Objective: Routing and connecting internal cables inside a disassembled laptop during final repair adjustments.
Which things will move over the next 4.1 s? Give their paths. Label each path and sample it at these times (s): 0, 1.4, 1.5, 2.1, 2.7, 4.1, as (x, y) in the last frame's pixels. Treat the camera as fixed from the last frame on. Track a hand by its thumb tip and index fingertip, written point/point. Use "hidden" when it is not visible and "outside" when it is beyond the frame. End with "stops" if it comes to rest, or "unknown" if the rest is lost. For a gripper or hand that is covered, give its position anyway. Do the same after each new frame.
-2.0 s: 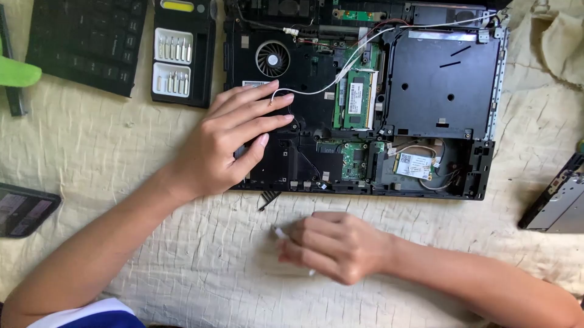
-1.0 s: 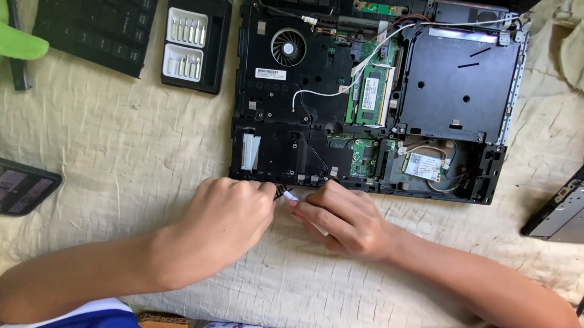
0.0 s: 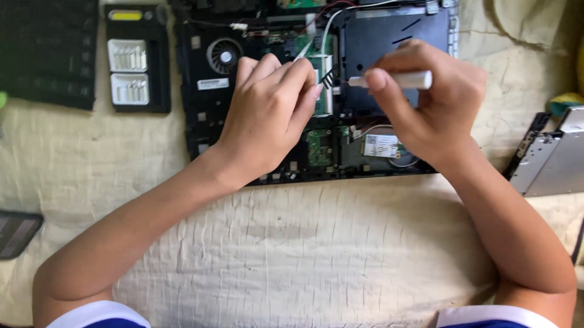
white precision screwdriver: (391, 80) (364, 83) (364, 85) (364, 85) (369, 70) (360, 87)
right hand: (371, 70)/(378, 75) (344, 90)/(346, 81) (344, 92)/(345, 81) (346, 99)/(341, 80) (356, 81)/(350, 61) (343, 104)/(341, 75)

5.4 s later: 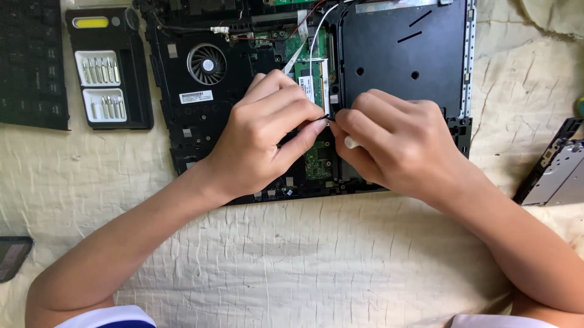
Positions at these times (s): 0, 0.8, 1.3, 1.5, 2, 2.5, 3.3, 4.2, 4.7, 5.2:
white precision screwdriver: (351, 141) (361, 130) (354, 146) (351, 146) (364, 133) (385, 138) (361, 147) (380, 144) (391, 144) hidden
bunch of small black screws: (328, 118) (325, 113) (331, 127) (330, 129) (331, 128) (333, 126) (332, 138) (317, 147) hidden hidden
left hand: (325, 119)/(317, 122) (322, 114)/(318, 114) (326, 120)/(320, 126) (326, 123)/(317, 126) (322, 117)/(319, 131) (323, 118)/(321, 121) (327, 140)/(326, 136) (317, 152)/(320, 146) (280, 132)/(283, 127) (326, 182)/(327, 210)
right hand: (338, 119)/(349, 126) (336, 121)/(340, 120) (339, 125)/(349, 139) (335, 130)/(347, 144) (349, 136)/(363, 158) (352, 138)/(362, 148) (338, 141)/(346, 151) (341, 148)/(338, 166) (344, 142)/(355, 158) (336, 209)/(327, 216)

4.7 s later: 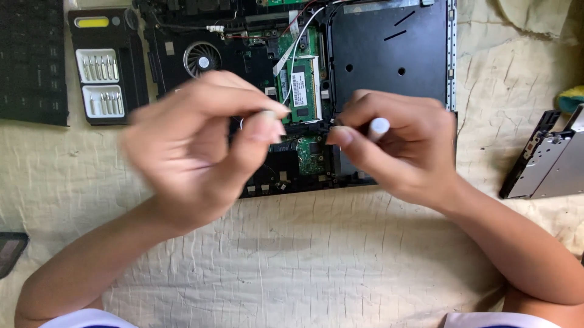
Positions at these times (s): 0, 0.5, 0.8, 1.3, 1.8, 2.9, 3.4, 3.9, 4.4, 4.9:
white precision screwdriver: (376, 131) hidden hidden hidden hidden (362, 13) (349, 74) (336, 138) (322, 204) (322, 220)
bunch of small black screws: hidden hidden hidden hidden (262, 290) (261, 267) hidden hidden hidden hidden
left hand: (270, 115)/(273, 112) (316, 170)/(318, 198) (292, 265)/(285, 302) (275, 245)/(277, 271) (269, 261)/(263, 281) (261, 259)/(252, 278) (276, 248)/(256, 268) (279, 242)/(274, 268) (253, 246)/(242, 263) (259, 235)/(267, 268)
right hand: (332, 129)/(343, 146) (326, 194)/(317, 202) (279, 282)/(298, 290) (265, 265)/(284, 273) (270, 293)/(303, 295) outside/(344, 6) unknown

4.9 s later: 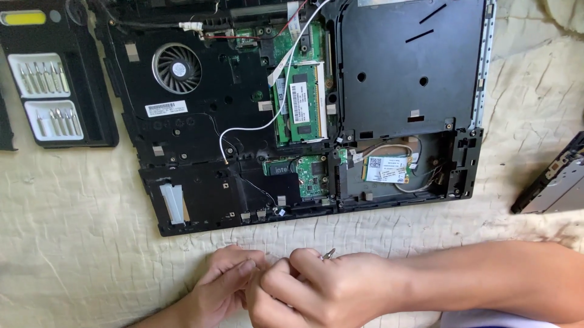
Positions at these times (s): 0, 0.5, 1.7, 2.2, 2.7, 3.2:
white precision screwdriver: (328, 255) (329, 256) (308, 266) (357, 155) (387, 128) (393, 123)
left hand: (256, 262)/(266, 294) (270, 263)/(252, 294) (266, 282)/(273, 310) (260, 284)/(249, 298) (266, 273)/(253, 302) (268, 284)/(250, 301)
right hand: (269, 288)/(277, 282) (270, 293)/(278, 288) (274, 290)/(283, 294) (324, 194)/(322, 169) (381, 156)/(363, 144) (387, 151)/(366, 141)

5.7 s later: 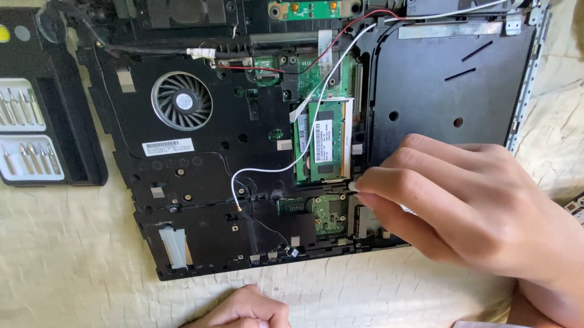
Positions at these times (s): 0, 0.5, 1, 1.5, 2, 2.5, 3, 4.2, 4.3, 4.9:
white precision screwdriver: (358, 187) (499, 186) (393, 241) (354, 225) (336, 224) (328, 211) (317, 205) (341, 199) (350, 200) (361, 185)
right hand: (374, 192)/(376, 186) (466, 179)/(503, 162) (370, 255)/(367, 218) (350, 251)/(341, 214) (350, 252)/(337, 224) (339, 236)/(328, 207) (328, 219)/(317, 201) (383, 307)/(347, 209) (381, 230)/(357, 200) (383, 205)/(370, 179)

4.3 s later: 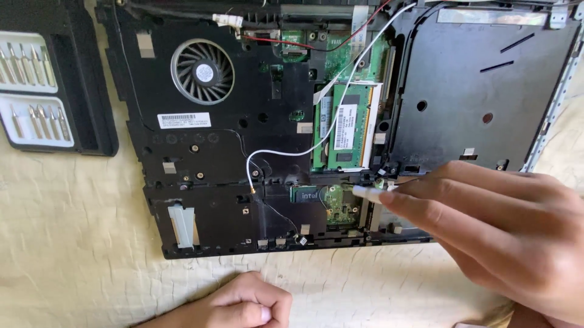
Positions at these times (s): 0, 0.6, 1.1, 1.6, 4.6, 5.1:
white precision screwdriver: (376, 196) (390, 181) (489, 100) (456, 87) (449, 75) (445, 80)
left hand: (274, 314)/outside (276, 313)/outside (277, 314)/outside (291, 305)/outside unknown
right hand: (407, 229)/(385, 197) (413, 204)/(401, 176) (487, 100)/(492, 87) (450, 84)/(453, 75) (438, 70)/(440, 67) (440, 76)/(436, 75)

